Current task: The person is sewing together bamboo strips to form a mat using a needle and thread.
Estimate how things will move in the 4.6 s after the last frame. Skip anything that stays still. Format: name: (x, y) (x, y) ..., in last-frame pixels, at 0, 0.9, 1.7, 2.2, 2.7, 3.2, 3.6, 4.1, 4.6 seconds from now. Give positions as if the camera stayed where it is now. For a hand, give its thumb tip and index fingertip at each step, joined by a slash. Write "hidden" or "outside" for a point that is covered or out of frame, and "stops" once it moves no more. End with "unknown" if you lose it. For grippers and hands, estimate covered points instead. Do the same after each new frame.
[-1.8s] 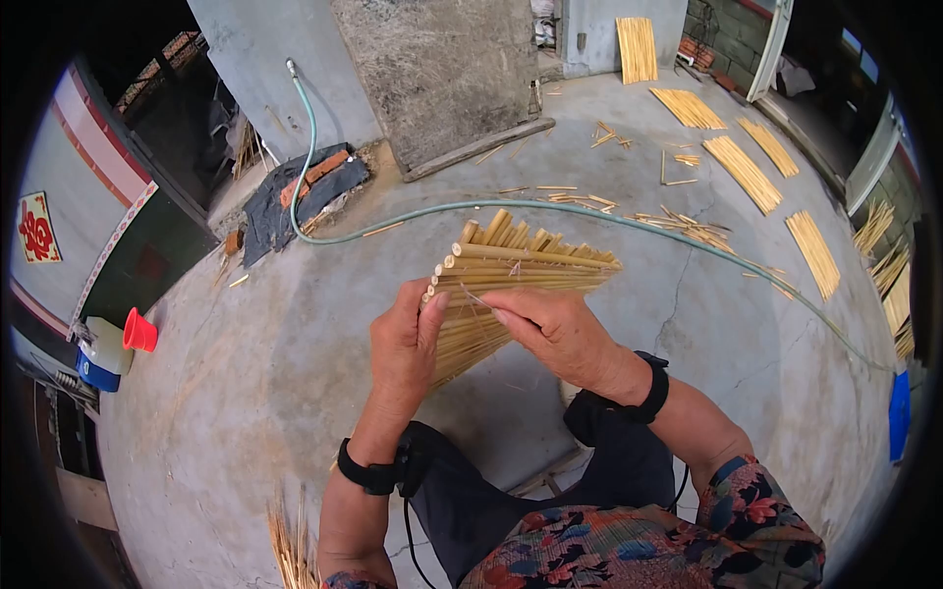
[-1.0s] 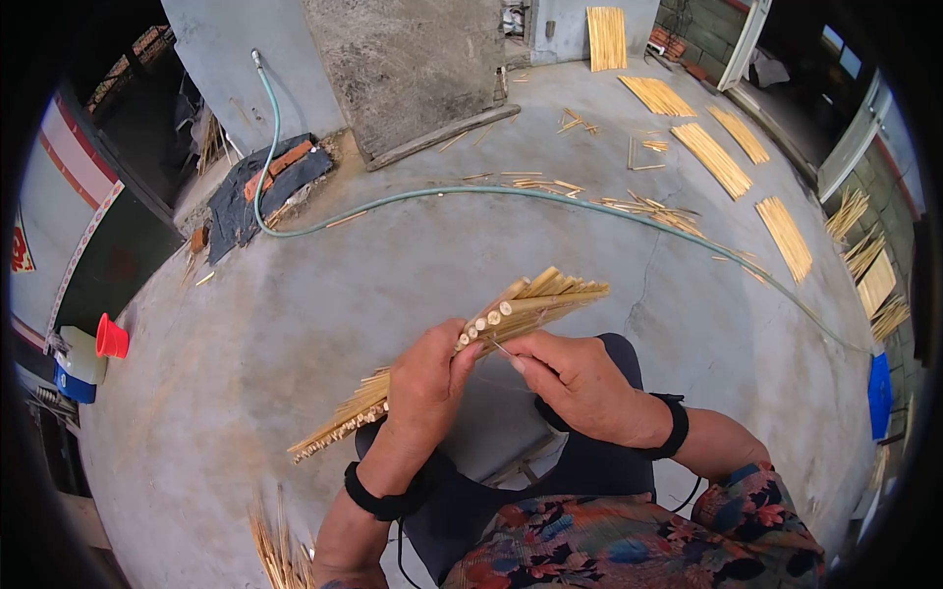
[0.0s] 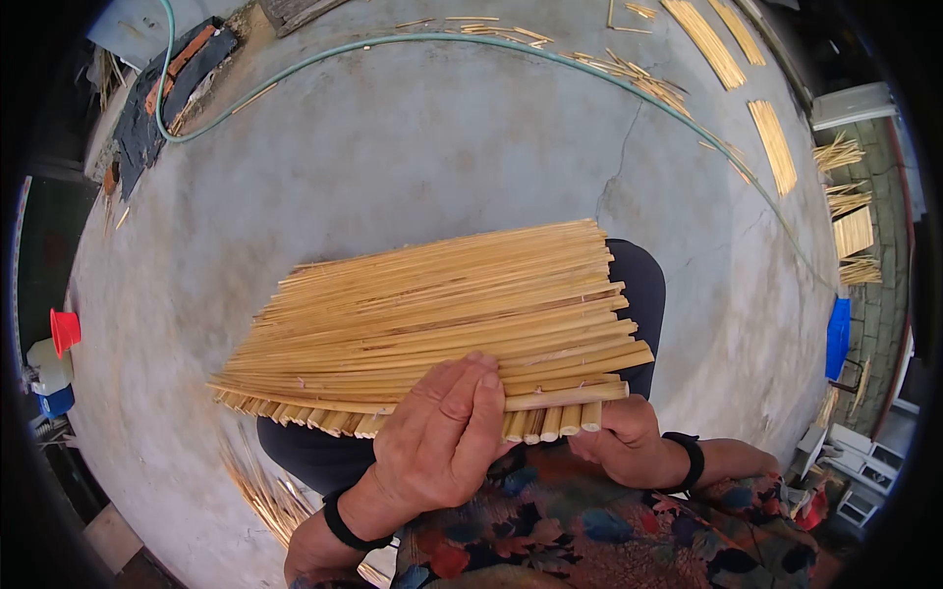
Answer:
bamboo stalk mat: (449, 324) (434, 331) (432, 325) (430, 329) (425, 324) (412, 326) (410, 327) (368, 351) (353, 353)
left hand: (516, 421)/(493, 376) (487, 425)/(467, 360) (492, 419)/(464, 365) (489, 423)/(464, 365) (483, 399)/(468, 339) (478, 375)/(468, 328) (474, 359)/(465, 320) (495, 339)/(477, 315) (488, 323)/(471, 303)
right hand: (568, 427)/(551, 420) (561, 406)/(548, 404) (551, 406)/(534, 390) (553, 398)/(526, 388) (551, 377)/(535, 396) (540, 360)/(521, 375) (521, 341)/(502, 358) (533, 334)/(513, 341) (537, 312)/(513, 322)

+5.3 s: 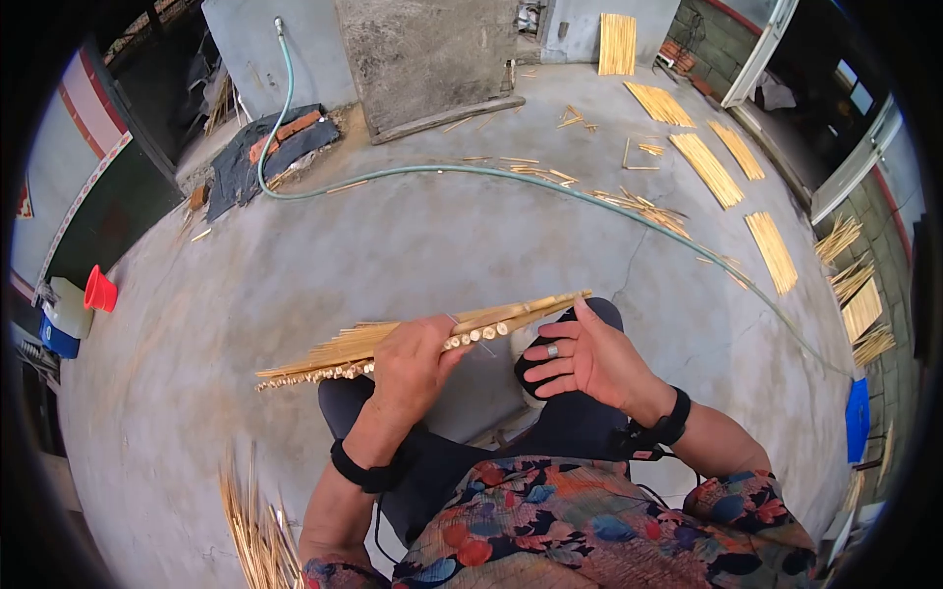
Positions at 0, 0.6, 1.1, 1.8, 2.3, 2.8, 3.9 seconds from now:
bamboo stalk mat: (413, 336) (413, 359) (377, 355) (379, 352) (379, 353) (375, 361) (360, 364)
left hand: (460, 345)/(448, 320) (472, 450)/(462, 419) (440, 428)/(435, 396) (437, 427)/(434, 401) (432, 425)/(428, 400) (428, 439)/(417, 398) (432, 423)/(417, 386)
right hand: (577, 297)/(538, 329) (529, 356)/(506, 351) (490, 414)/(476, 417) (485, 416)/(472, 413) (491, 454)/(461, 424) (476, 410)/(458, 405) (494, 400)/(481, 395)

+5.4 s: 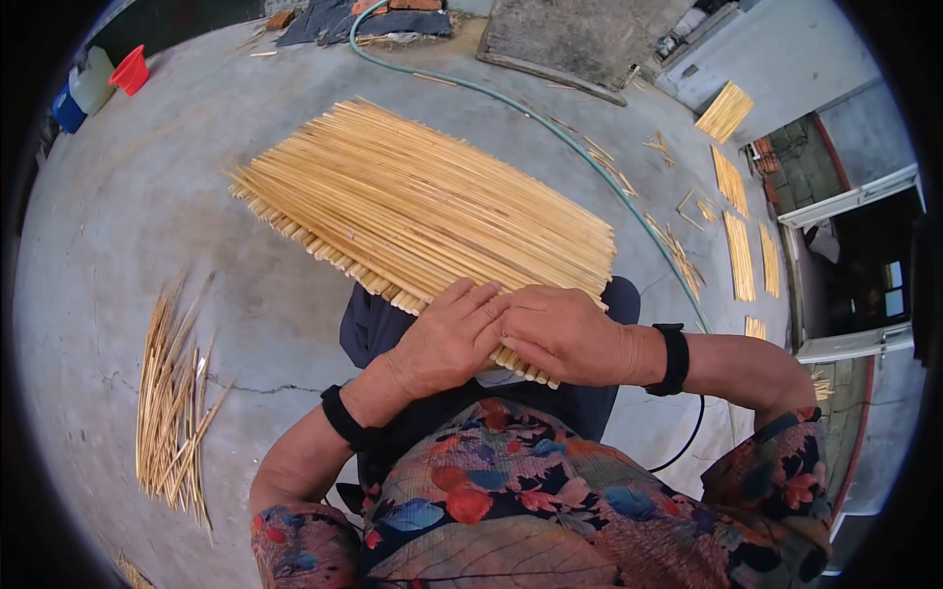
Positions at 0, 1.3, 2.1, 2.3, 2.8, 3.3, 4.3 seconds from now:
bamboo stalk mat: (427, 221) (424, 230) (409, 238) (398, 250) (386, 245) (384, 250) (446, 263)
metal sewing needle: hidden hidden (504, 320) (495, 312) (633, 63) (587, 143) (474, 326)
pink thread: hidden (633, 220) (502, 323) (487, 323) (560, 167) (628, 162) (486, 264)
left hand: (487, 345)/(504, 309) (469, 347)/(501, 314) (470, 350)/(501, 311) (469, 332)/(496, 299) (468, 299)/(486, 262) (452, 315)/(476, 282) (441, 371)/(464, 346)

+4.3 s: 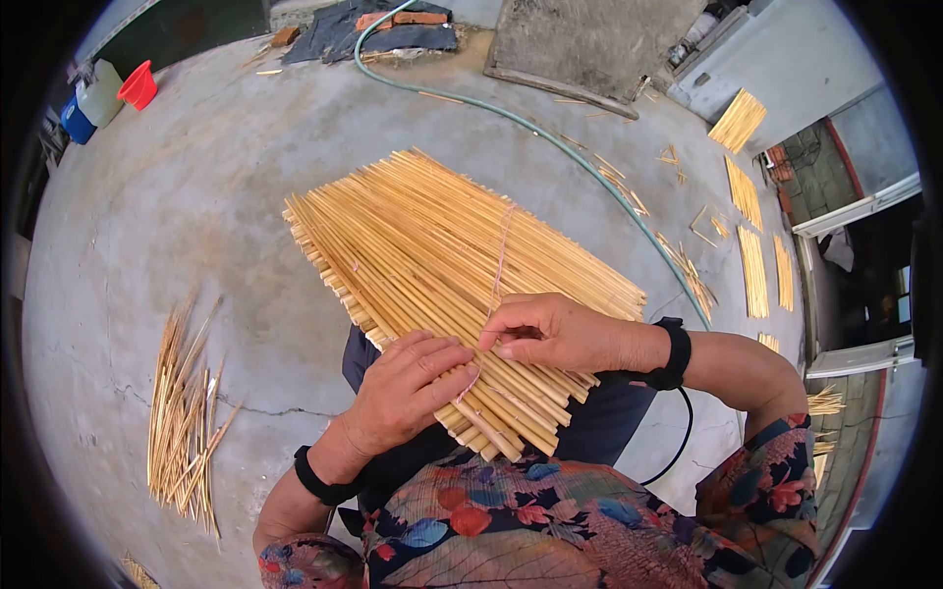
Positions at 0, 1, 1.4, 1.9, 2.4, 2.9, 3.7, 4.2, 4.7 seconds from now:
bamboo stalk mat: (457, 280) (422, 250) (440, 246) (456, 248) (459, 266) (445, 278) (448, 287) (448, 291) (443, 294)
metal sewing needle: (486, 345) (529, 394) (498, 396) (534, 310) (562, 235) (496, 385) (479, 418) stops
pink thread: (498, 280) (509, 294) (530, 305) (535, 306) (544, 307) (544, 310) (520, 320) stops
left hand: (453, 392)/(476, 365) (462, 414)/(490, 394) (458, 415)/(487, 400) (458, 433)/(479, 418) (438, 409)/(476, 392) (432, 405)/(451, 391) stops
right hand: (502, 345)/(487, 341) (534, 395)/(542, 389) (507, 370)/(507, 394) (463, 406)/(472, 419) (570, 236)/(560, 252) (534, 379)/(527, 378) (520, 427)/(505, 415) stops

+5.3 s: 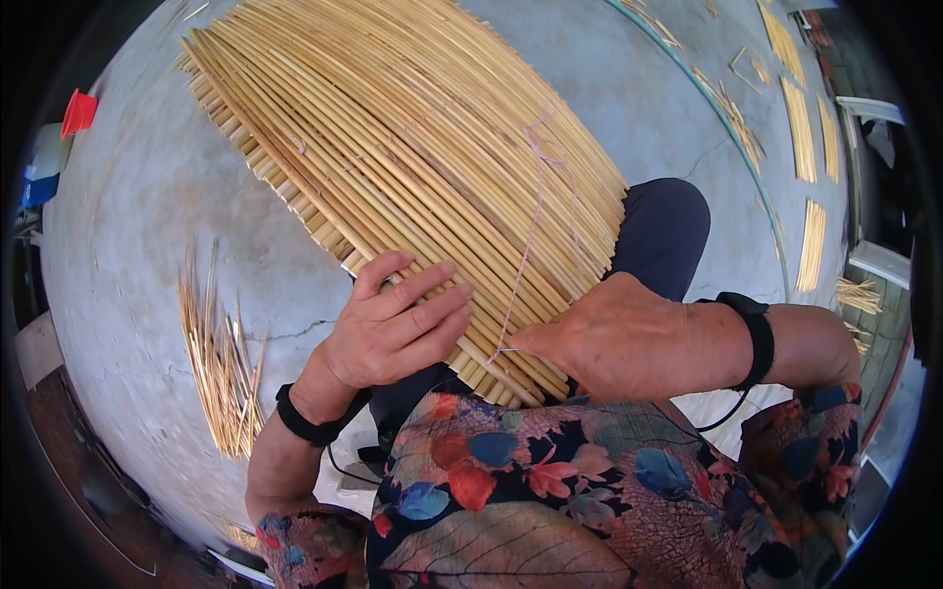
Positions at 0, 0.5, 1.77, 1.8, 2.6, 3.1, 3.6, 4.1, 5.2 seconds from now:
bamboo stalk mat: (415, 165) (395, 186) (403, 214) (404, 215) (328, 200) (310, 203) (330, 213) (394, 224) (357, 213)
metal sewing needle: (505, 349) (501, 349) (535, 109) (528, 110) hidden hidden hidden hidden hidden
pink thread: (541, 184) (516, 215) hidden hidden (498, 207) (484, 256) (461, 202) hidden hidden
left hand: (443, 323)/(456, 316) (446, 326)/(457, 313) (441, 177)/(428, 137) (438, 177)/(426, 137) (441, 287)/(415, 221) (427, 324)/(399, 255) (433, 311)/(401, 250) (461, 227)/(423, 176) (451, 290)/(418, 239)
right hand: (566, 358)/(545, 343) (564, 358)/(555, 344) (569, 98)/(528, 94) (567, 99)/(526, 96) (550, 151)/(505, 166) (538, 216)/(491, 221) (522, 245)/(469, 253) (531, 175)/(506, 174) (502, 253)/(495, 237)

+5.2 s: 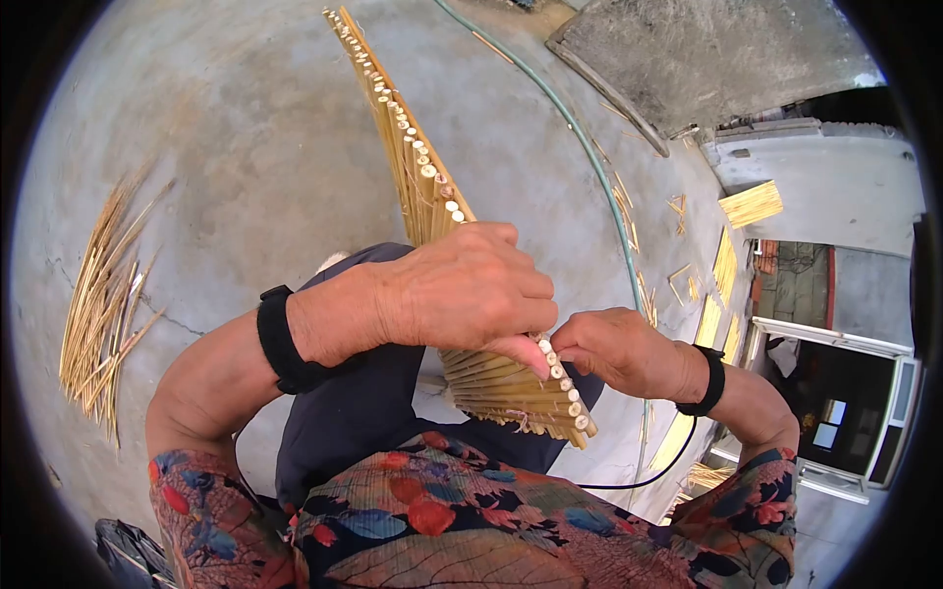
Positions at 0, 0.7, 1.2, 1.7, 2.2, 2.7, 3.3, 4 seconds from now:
bamboo stalk mat: (464, 265) (490, 254) (575, 287) (575, 282) (561, 265) (601, 181) (599, 222) (649, 232)
metal sewing needle: hidden hidden hidden hidden hidden hidden (628, 402) (550, 288)
pink thread: hidden hidden hidden hidden hidden (834, 444) (538, 241) (560, 290)
left hand: (528, 373)/(513, 319) (535, 353)/(526, 306) (637, 252)/(615, 222) (683, 194)/(639, 176) (668, 138)/(625, 129) (630, 76)/(570, 82) (547, 91)/(481, 97) (559, 252)/(550, 228)
right hand: (562, 359)/(562, 344) (561, 330)/(552, 315) (718, 366)/(731, 364) (692, 278)/(700, 277) (690, 219)/(702, 209) (633, 588)/(646, 575) (635, 391)/(631, 394) (564, 289)/(549, 263)

